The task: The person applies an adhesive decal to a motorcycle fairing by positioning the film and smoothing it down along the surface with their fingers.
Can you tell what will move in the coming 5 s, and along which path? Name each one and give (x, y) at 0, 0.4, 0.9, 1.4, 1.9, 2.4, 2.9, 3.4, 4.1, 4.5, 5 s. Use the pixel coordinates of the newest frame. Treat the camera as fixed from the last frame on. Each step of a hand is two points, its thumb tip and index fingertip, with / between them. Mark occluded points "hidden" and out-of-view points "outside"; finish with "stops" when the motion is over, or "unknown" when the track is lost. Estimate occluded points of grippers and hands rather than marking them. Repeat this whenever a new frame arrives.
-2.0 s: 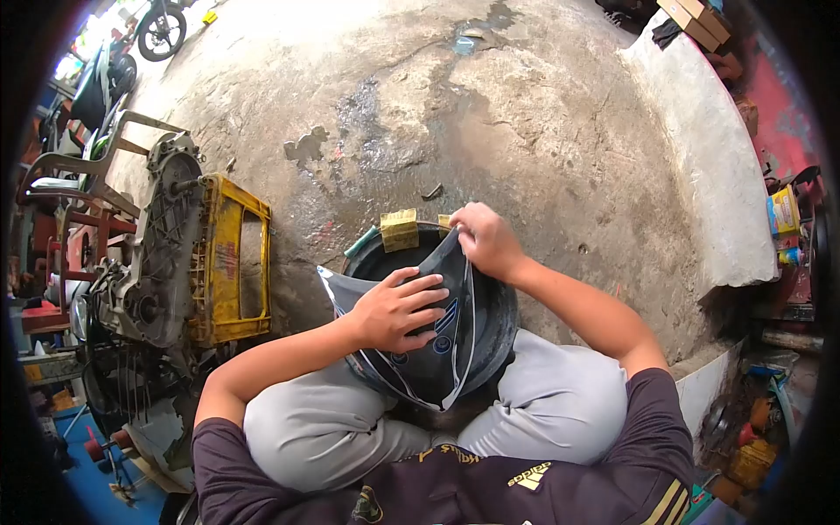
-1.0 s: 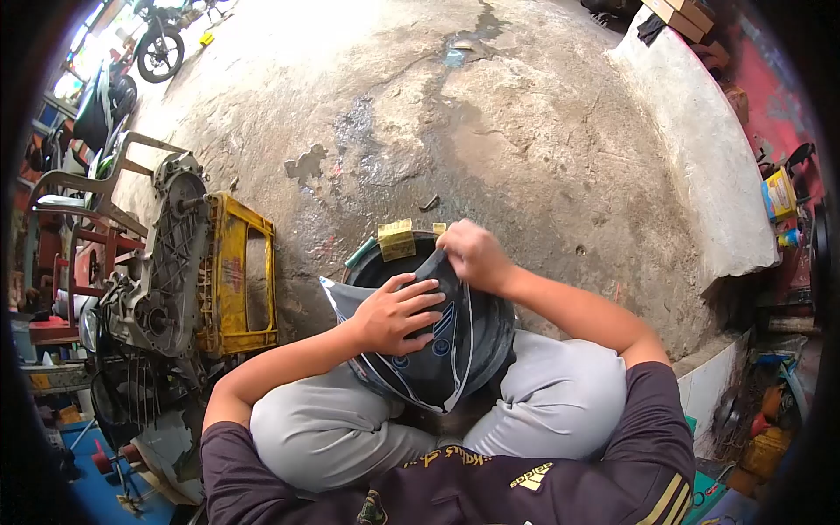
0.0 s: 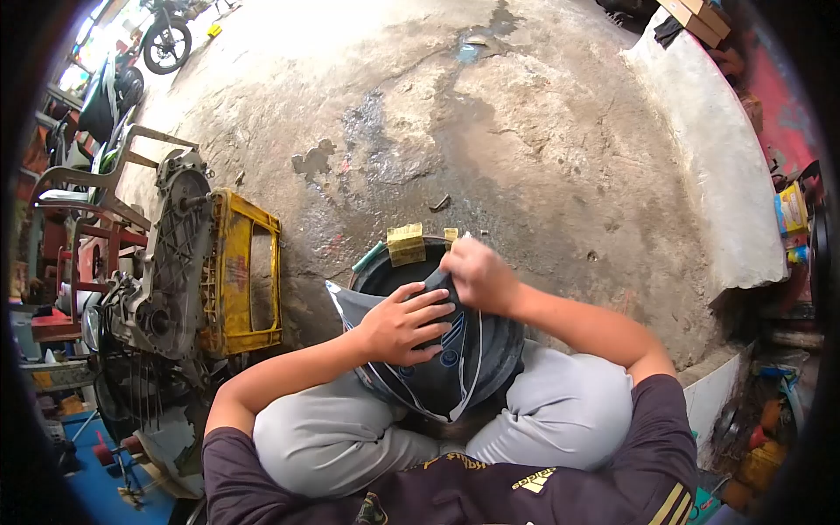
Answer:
right hand: (457, 272)/(452, 268) (456, 277)/(446, 274) (467, 250)/(461, 249) (475, 244)/(469, 242) (461, 266)/(454, 264) (471, 241)/(462, 234) (466, 253)/(457, 245) (467, 257)/(451, 248) (472, 246)/(467, 240) (475, 241)/(470, 233) (473, 252)/(468, 246)

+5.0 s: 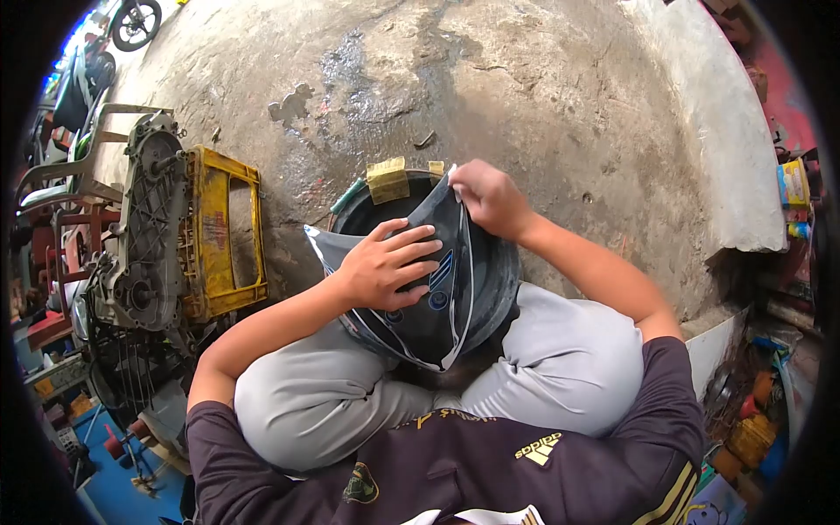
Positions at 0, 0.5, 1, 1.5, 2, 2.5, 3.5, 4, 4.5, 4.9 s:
left hand: (422, 287)/(433, 267) (421, 286)/(434, 267) (421, 287)/(435, 267) (423, 287)/(432, 267) (423, 286)/(431, 266) (424, 290)/(441, 258) stops
right hand: (461, 184)/(455, 178) (461, 176)/(454, 170) (460, 165)/(457, 160) (453, 190)/(448, 183) (455, 175)/(450, 168) (488, 154)/(479, 148) (457, 179)/(448, 172) (454, 182)/(447, 177) (456, 188)/(450, 183) (448, 192)/(441, 188)

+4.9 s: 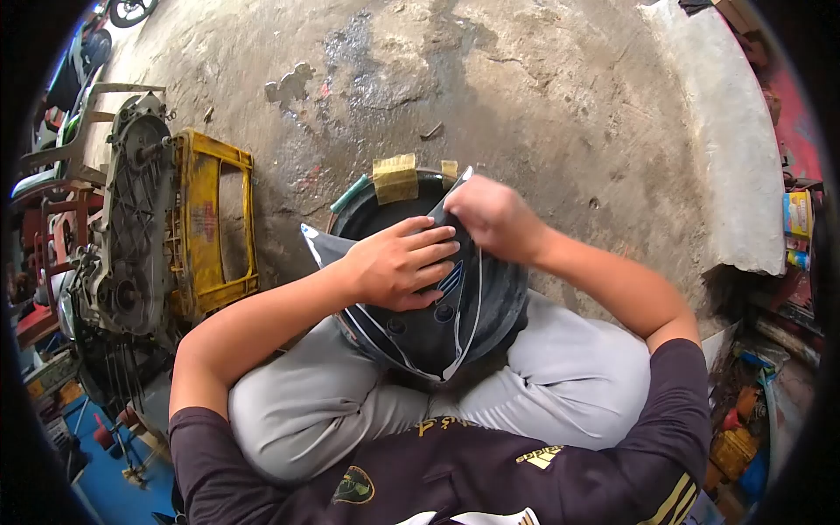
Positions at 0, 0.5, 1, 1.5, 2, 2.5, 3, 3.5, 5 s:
right hand: (464, 200)/(458, 195) (480, 174)/(474, 167) (477, 176)/(477, 157) (474, 176)/(466, 168) (457, 202)/(448, 193) (465, 195)/(459, 186) (471, 191)/(467, 184) (469, 191)/(464, 185) (465, 196)/(460, 189)

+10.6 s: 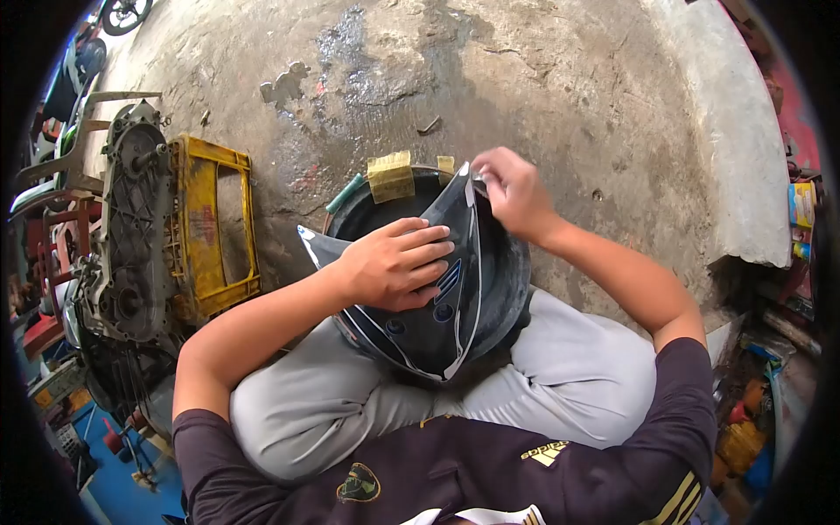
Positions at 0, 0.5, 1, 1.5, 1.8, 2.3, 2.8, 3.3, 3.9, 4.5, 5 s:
dark grey motorcycle fairing with blue decals: (420, 287) (420, 288) (420, 288) (420, 288) (421, 289) (420, 289) (416, 295) (418, 326) (411, 316) (408, 300) (403, 299)
right hand: (486, 173)/(476, 166) (479, 179)/(473, 175) (466, 183)/(468, 179) (454, 204)/(455, 200) (450, 212)/(449, 208) (446, 212)/(445, 207) (503, 155)/(505, 154) (678, 236)/(669, 209) (532, 270)/(531, 262) (479, 215)/(476, 184) (476, 216)/(467, 191)

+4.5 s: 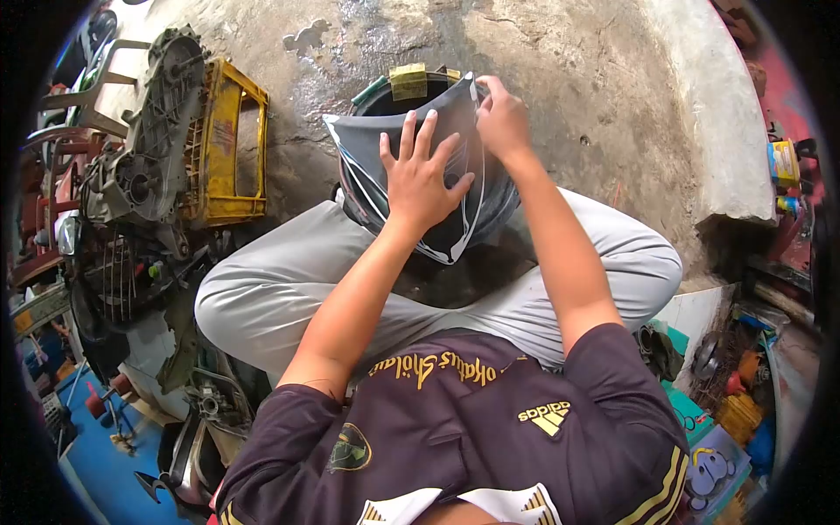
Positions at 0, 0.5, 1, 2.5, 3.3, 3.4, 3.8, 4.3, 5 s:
right hand: (481, 107)/(478, 81) (479, 109)/(472, 87) (470, 127)/(457, 107) (474, 112)/(473, 111) (472, 114)/(466, 114) (472, 106)/(466, 109) (473, 114)/(465, 117) (469, 111)/(465, 114) (470, 98)/(463, 102)

